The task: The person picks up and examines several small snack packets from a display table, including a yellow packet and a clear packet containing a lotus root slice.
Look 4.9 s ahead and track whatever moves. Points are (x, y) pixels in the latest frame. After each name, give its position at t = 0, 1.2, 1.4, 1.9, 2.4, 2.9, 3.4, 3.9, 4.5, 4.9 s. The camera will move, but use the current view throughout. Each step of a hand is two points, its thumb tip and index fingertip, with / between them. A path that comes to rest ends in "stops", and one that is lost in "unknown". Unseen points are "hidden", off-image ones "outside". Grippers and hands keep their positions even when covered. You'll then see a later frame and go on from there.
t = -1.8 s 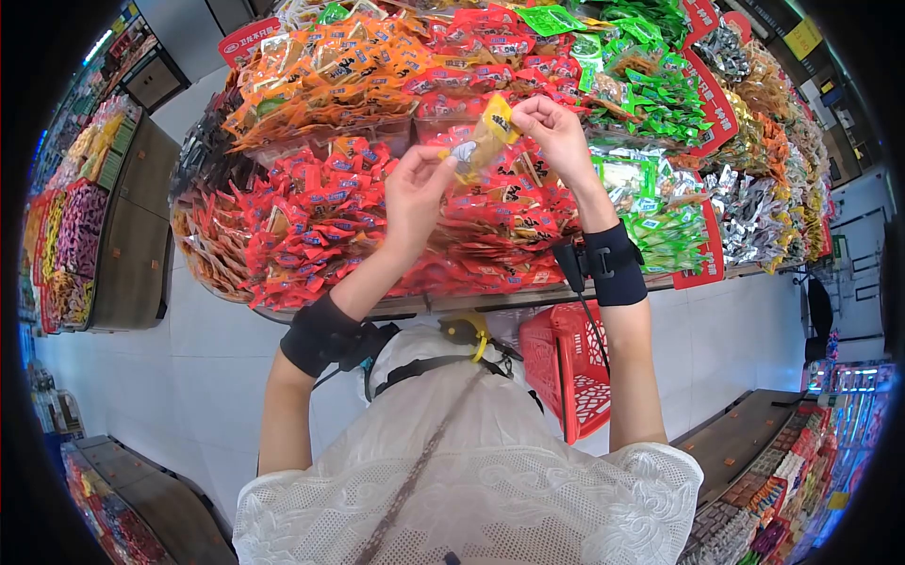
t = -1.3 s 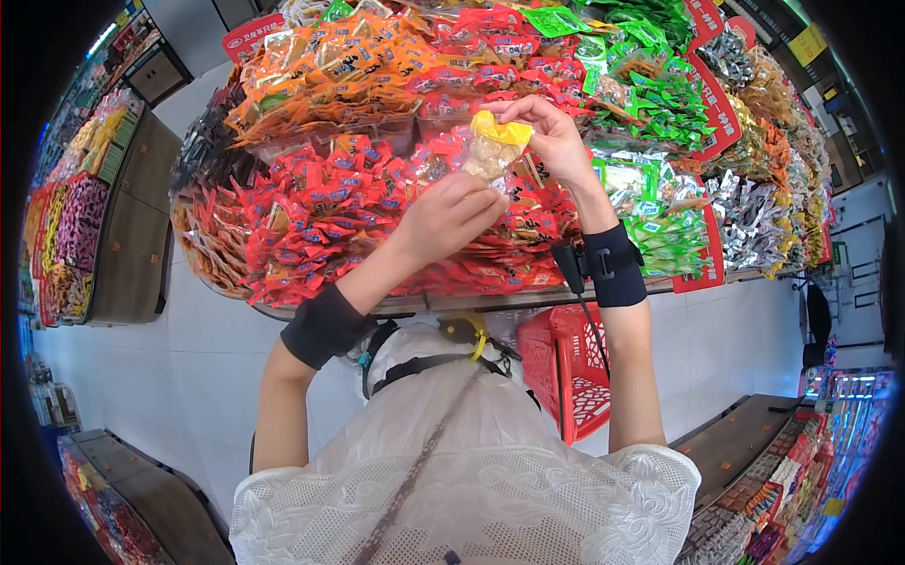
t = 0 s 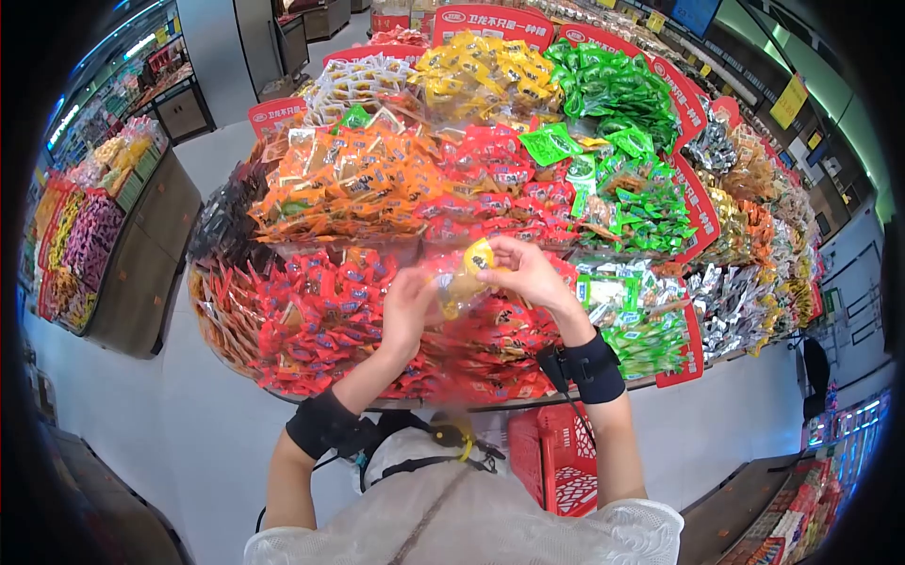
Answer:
yellow and clear snack packet: (465, 278) (547, 64) (564, 46) (548, 48) (528, 53) (522, 65) hidden hidden hidden hidden
yellow and clear snack packet: hidden hidden hidden hidden hidden hidden hidden (489, 98) (483, 97) (467, 234)
left hand: (434, 284)/(430, 279) (366, 316)/(366, 293) (374, 319)/(373, 297) unknown
right hand: (479, 273)/(475, 253) (557, 65)/(562, 55) (569, 46)/(574, 36) (555, 45)/(559, 34) (532, 55)/(531, 44) (532, 65)/(534, 63) (506, 54)/(504, 51) (503, 97)/(502, 98) (507, 69)/(508, 74) (506, 222)/(508, 222)

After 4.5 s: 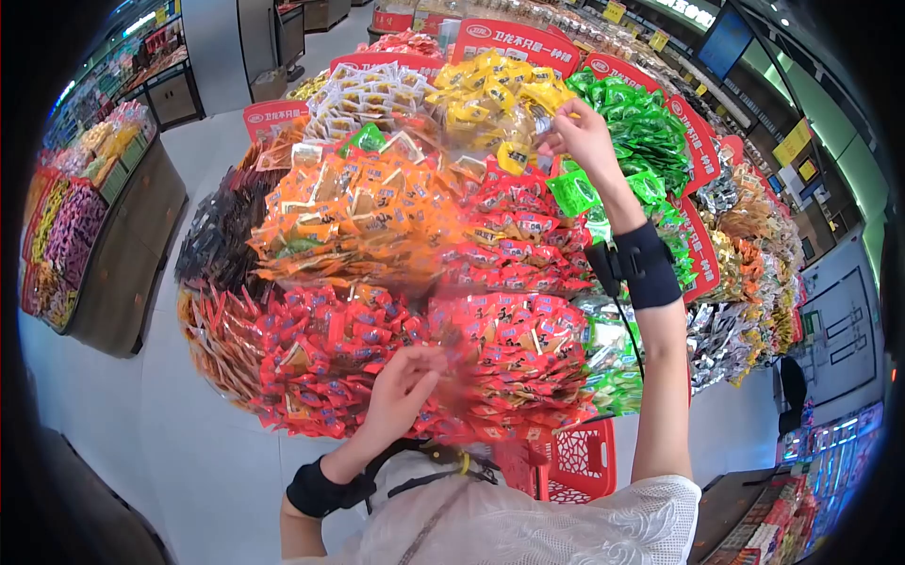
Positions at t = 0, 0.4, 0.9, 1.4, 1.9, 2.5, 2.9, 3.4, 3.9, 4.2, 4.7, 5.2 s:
yellow and clear snack packet: (525, 144) (503, 301) (498, 328) (484, 331) (486, 347) (490, 342) (491, 344) (528, 354) (527, 361) (526, 364) stops
left hand: (434, 376)/(434, 354) (485, 350)/(471, 318) (466, 325)/(469, 323) (464, 314)/(467, 309) (482, 333)/(480, 324) (466, 349)/(467, 348) (468, 350)/(469, 349) (508, 412)/(524, 397) (501, 421)/(516, 406) stops
right hand: (554, 118)/(554, 122) (543, 291)/(545, 291) (515, 344)/(506, 337) (518, 347)/(515, 334) (507, 333)/(512, 326) (516, 326)/(520, 322) (519, 325)/(524, 325) (530, 321)/(523, 317) (528, 325)/(524, 328) (526, 327)/(522, 329) stops

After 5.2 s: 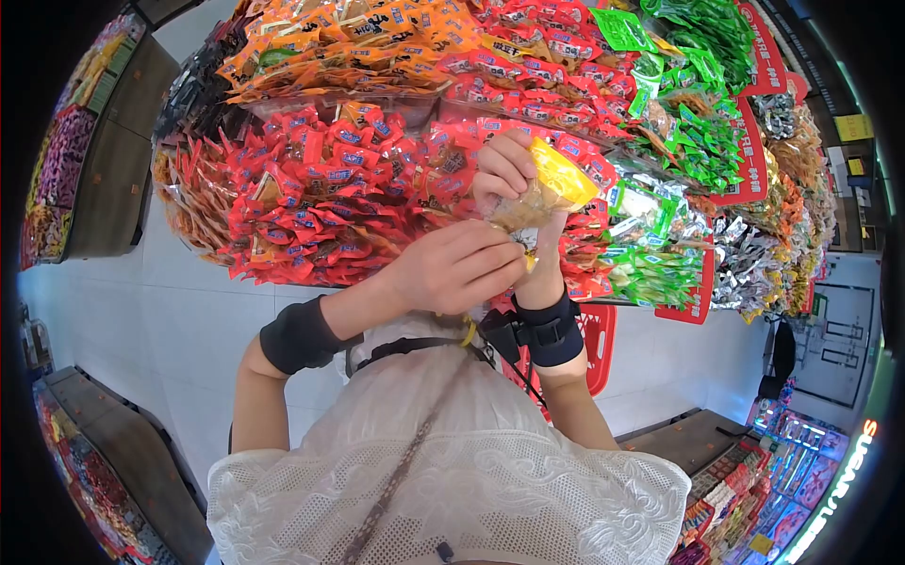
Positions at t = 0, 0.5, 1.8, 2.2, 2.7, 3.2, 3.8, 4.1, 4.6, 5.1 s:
yellow and clear snack packet: (540, 196) (520, 175) (476, 164) (464, 163) outside outside outside outside outside outside
left hand: (496, 275)/(518, 259) (484, 221)/(484, 203) (441, 181)/(434, 183) (428, 188)/(424, 186) (394, 175)/(389, 152) (371, 164)/(368, 146) stops
right hand: (547, 145)/(539, 144) (538, 141)/(524, 135) (520, 146)/(509, 140) (487, 167)/(482, 142) (627, 2)/(628, 6) outside outside outside outside outside

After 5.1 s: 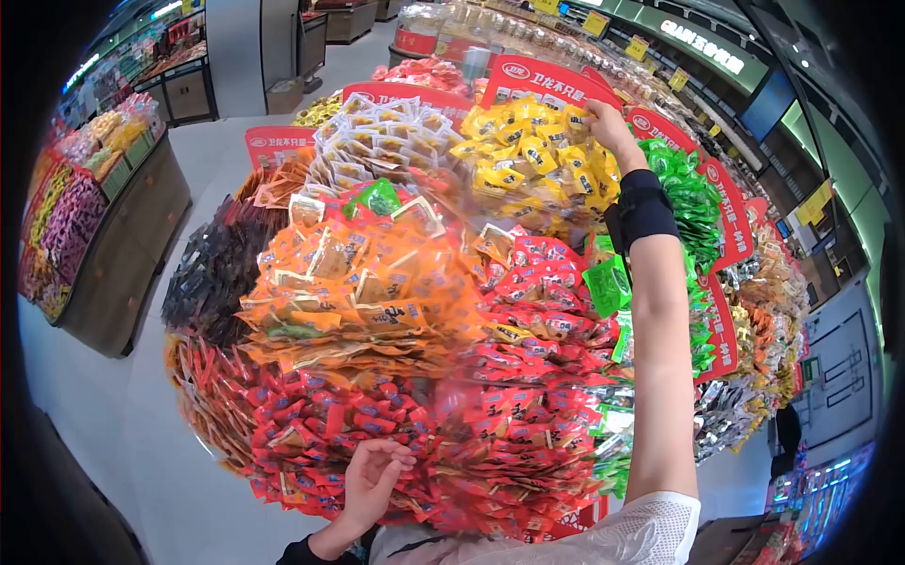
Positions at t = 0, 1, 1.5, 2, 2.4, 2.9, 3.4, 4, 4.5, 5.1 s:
yellow and clear snack packet: (511, 335) (511, 335) (511, 335) (511, 335) (511, 328) (512, 318) (513, 309) (541, 360) (544, 466) (533, 473)
left hand: (396, 463)/(393, 447) (399, 465)/(397, 449) (400, 470)/(397, 454) (408, 476)/(406, 461) (407, 477)/(406, 462) (432, 479)/(438, 464) (516, 341)/(526, 332) (564, 356)/(569, 353) (565, 489)/(567, 485) (549, 482)/(542, 478)
right hand: (582, 120)/(586, 114) (583, 137)/(581, 134) (584, 133)/(585, 123) (644, 151)/(652, 139) (641, 353)/(646, 343) (543, 472)/(547, 465) (559, 475)/(562, 469) (579, 472)/(580, 464) (546, 507)/(551, 481) (533, 523)/(533, 503)

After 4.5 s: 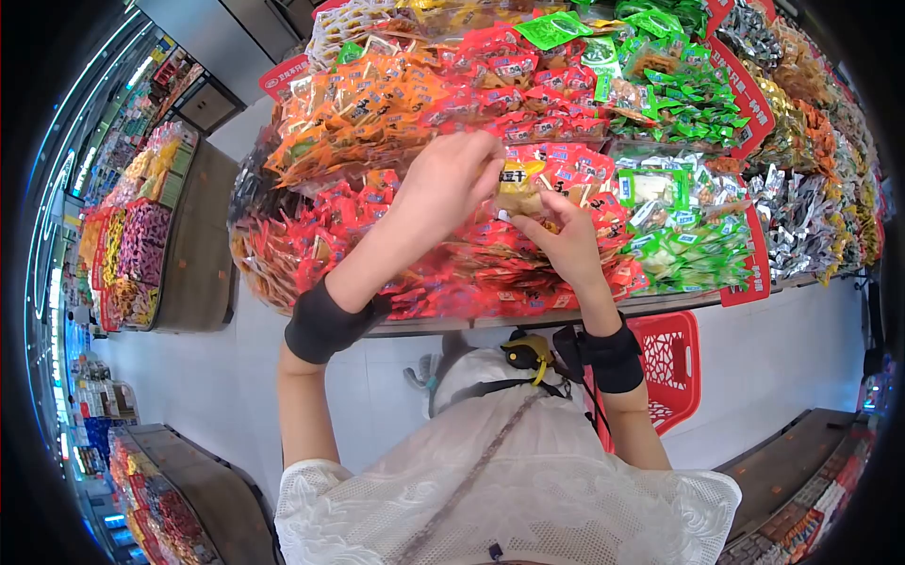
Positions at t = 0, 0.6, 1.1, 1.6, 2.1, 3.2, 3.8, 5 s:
yellow and clear snack packet: (518, 188) (513, 200) (520, 200) (527, 199) (517, 216) (516, 216) (538, 217) (538, 198)
left hand: (497, 164)/(493, 155) (488, 169)/(488, 174) (498, 162)/(500, 167) (516, 159)/(517, 161) (526, 182)/(521, 181) (520, 174)/(507, 183) (515, 174)/(521, 183) (504, 179)/(503, 175)
right hand: (515, 222)/(520, 195) (501, 242)/(498, 218) (507, 236)/(502, 214) (515, 230)/(509, 211) (505, 246)/(501, 228) (497, 246)/(493, 228) (549, 197)/(487, 210) (555, 210)/(554, 203)

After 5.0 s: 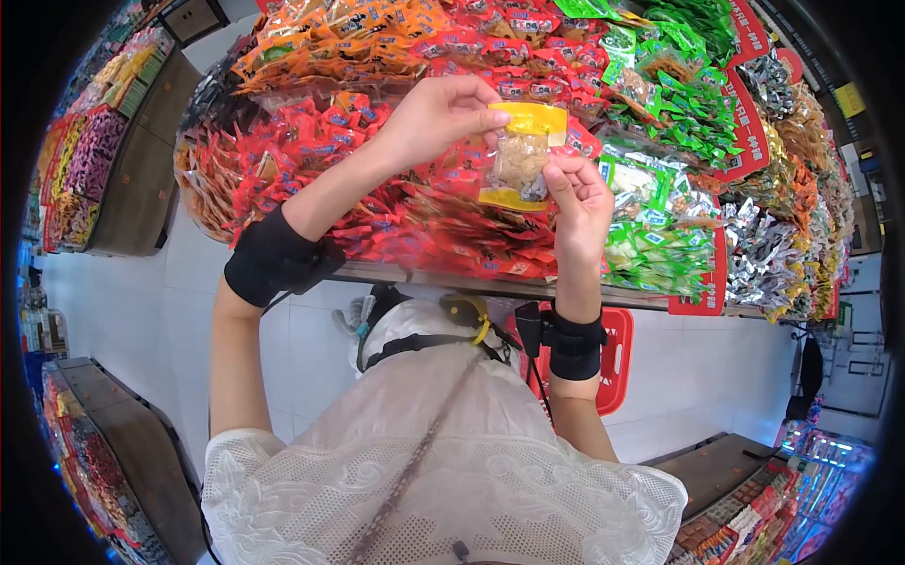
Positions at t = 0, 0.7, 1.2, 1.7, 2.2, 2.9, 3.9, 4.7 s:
left hand: (504, 118)/(501, 116) (511, 123)/(507, 117) (523, 137)/(518, 123) (522, 125)/(508, 126) (523, 125)/(531, 120) (516, 130)/(506, 133) (514, 129)/(495, 134) (507, 138)/(505, 129)

